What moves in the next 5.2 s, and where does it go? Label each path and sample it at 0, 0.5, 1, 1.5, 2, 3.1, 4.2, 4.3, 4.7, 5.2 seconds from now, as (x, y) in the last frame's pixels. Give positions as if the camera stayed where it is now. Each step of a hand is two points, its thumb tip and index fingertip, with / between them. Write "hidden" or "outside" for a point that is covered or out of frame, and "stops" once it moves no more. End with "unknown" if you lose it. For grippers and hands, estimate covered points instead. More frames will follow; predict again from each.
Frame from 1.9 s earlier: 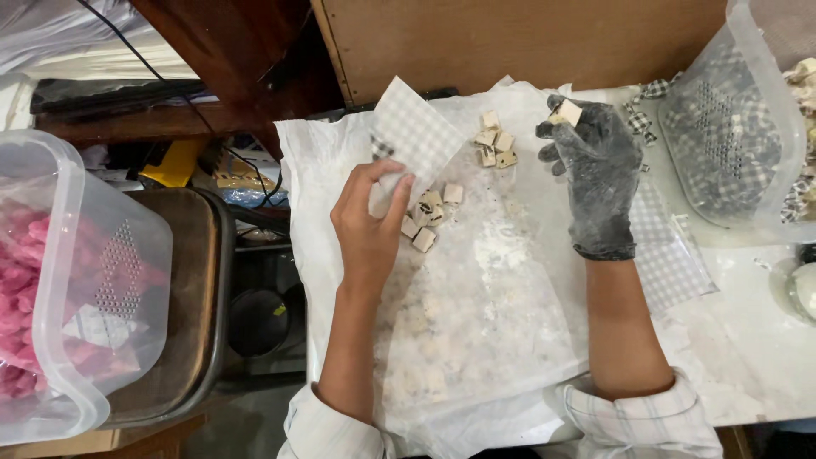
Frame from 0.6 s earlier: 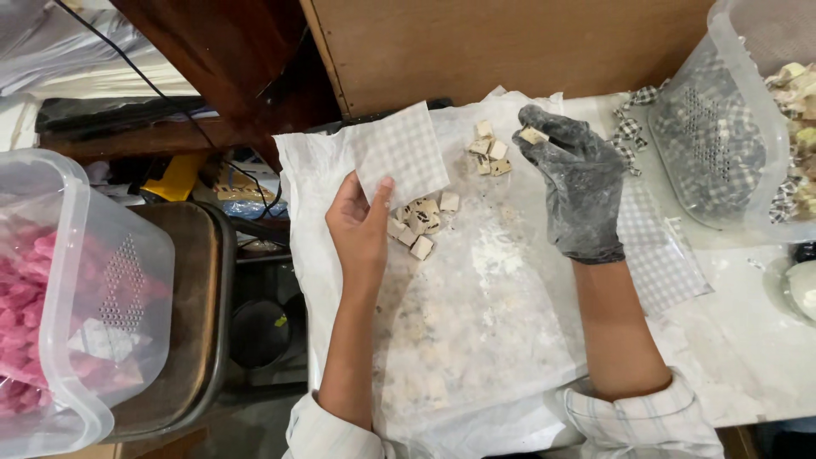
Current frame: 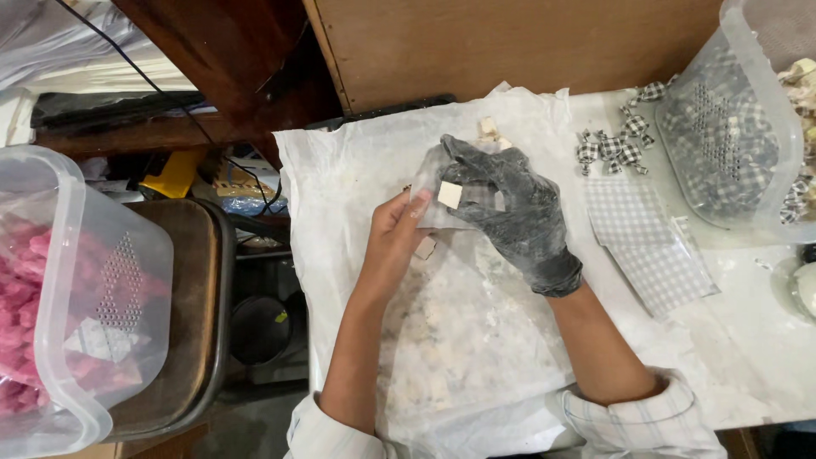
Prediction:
black-and-white checkered wrapper: (442, 189) (438, 183) (443, 185) (395, 154) (397, 156) (401, 154) (401, 156) (400, 156) (443, 184) (448, 186)
cream nougat cube: (450, 194) (452, 186) (455, 189) (486, 219) (505, 204) (489, 199) hidden hidden (464, 194) (466, 193)
left hand: (425, 192)/(448, 189) (406, 194)/(429, 189) (421, 203)/(437, 197) (364, 190)/(380, 181) (366, 189)/(383, 176) (367, 193)/(381, 180) (366, 192)/(379, 178) (366, 193)/(379, 180) (414, 195)/(434, 188) (420, 196)/(447, 192)
right hand: (453, 187)/(471, 148) (450, 195)/(465, 159) (459, 192)/(461, 160) (485, 233)/(476, 186) (508, 209)/(495, 173) (483, 210)/(482, 182) (469, 223)/(467, 196) (468, 222)/(466, 195) (446, 234)/(446, 201) (439, 227)/(444, 188)

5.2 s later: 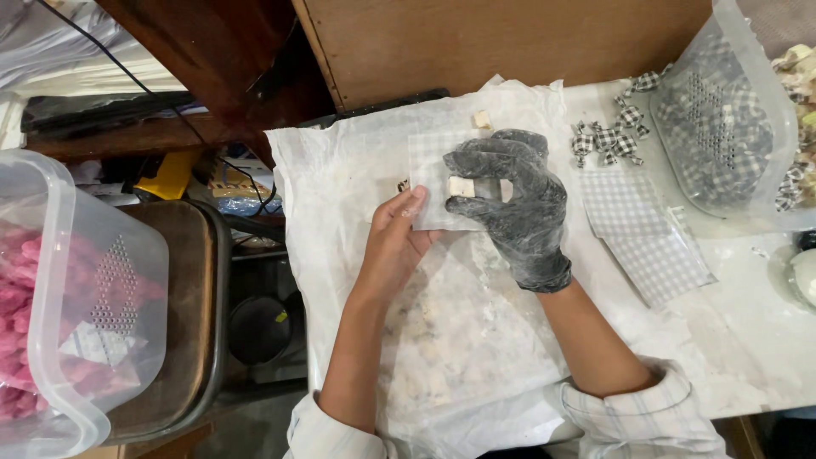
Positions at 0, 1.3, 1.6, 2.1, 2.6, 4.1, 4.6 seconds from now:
black-and-white checkered wrapper: (444, 181) (446, 195) (451, 201) (444, 199) (451, 201) (433, 187) (402, 181)
cream nougat cube: (462, 187) (457, 186) (462, 189) (454, 196) (451, 201) (429, 187) (393, 175)
left hand: (415, 191)/(443, 187) (409, 190)/(425, 212) (435, 193)/(437, 198) (393, 173)/(457, 177) (422, 202)/(446, 205) (411, 195)/(430, 183) (384, 172)/(413, 159)
right hand: (435, 222)/(440, 182) (428, 203)/(444, 163) (428, 205)/(443, 164) (430, 202)/(443, 160) (436, 212)/(444, 176) (418, 212)/(437, 127) (461, 176)/(471, 169)

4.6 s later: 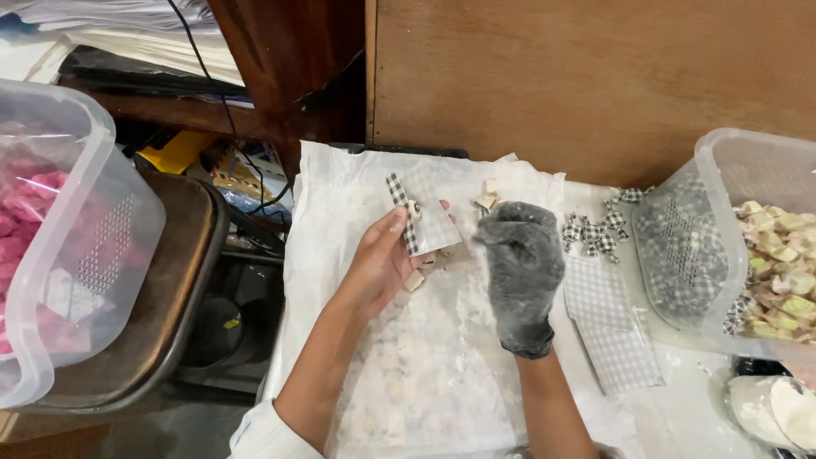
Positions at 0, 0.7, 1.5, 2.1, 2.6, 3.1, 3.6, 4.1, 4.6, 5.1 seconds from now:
black-and-white checkered wrapper: (420, 217) (429, 208) (437, 231) (428, 216) (420, 214) (425, 214) (415, 225) (420, 229) (415, 224) (423, 226)
left hand: (407, 204)/(433, 201) (429, 227)/(439, 214) (443, 237)/(440, 205) (431, 242)/(435, 219) (434, 243)/(451, 226) (436, 242)/(441, 226) (440, 239)/(430, 234) (444, 238)/(439, 225) (439, 233)/(433, 216) (443, 239)/(430, 219)
right hand: (472, 227)/(484, 224) (437, 237)/(478, 191) (459, 242)/(467, 215) (442, 237)/(441, 205) (431, 242)/(428, 204) (436, 238)/(435, 203) (439, 246)/(439, 224) (451, 237)/(457, 224) (437, 236)/(450, 214) (442, 232)/(453, 215)

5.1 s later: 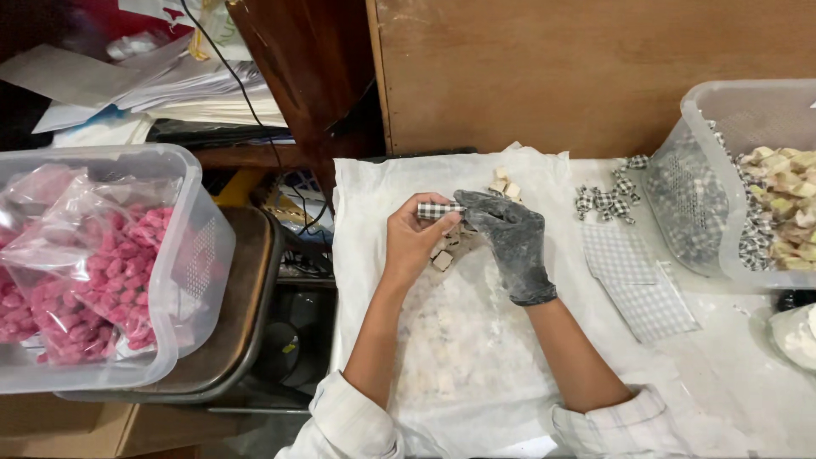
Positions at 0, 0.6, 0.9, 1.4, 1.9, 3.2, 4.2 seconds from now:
black-and-white checkered wrapper: (440, 210) (446, 219) (453, 224) (445, 221) (441, 221) (451, 219) (444, 215)
left hand: (459, 218)/(446, 205) (466, 231)/(453, 217) (472, 233)/(462, 217) (466, 236)/(454, 212) (464, 228)/(454, 213) (466, 230)/(451, 190) (458, 224)/(431, 184)
right hand: (456, 212)/(463, 196) (468, 235)/(463, 220) (476, 233)/(474, 219) (481, 226)/(480, 212) (498, 231)/(482, 212) (475, 221)/(481, 206) (461, 222)/(469, 199)

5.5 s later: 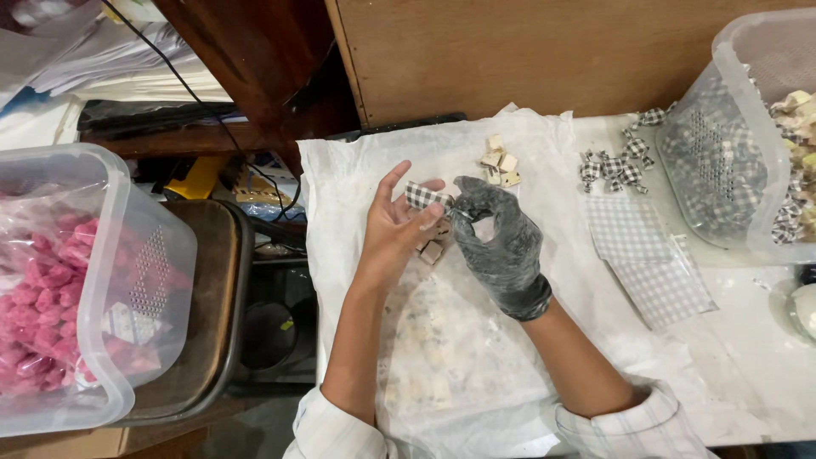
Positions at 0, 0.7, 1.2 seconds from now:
left hand: (441, 209)/(409, 166) (446, 220)/(386, 148) (440, 201)/(457, 189)
right hand: (450, 204)/(475, 188) (453, 214)/(462, 174) (447, 211)/(464, 194)

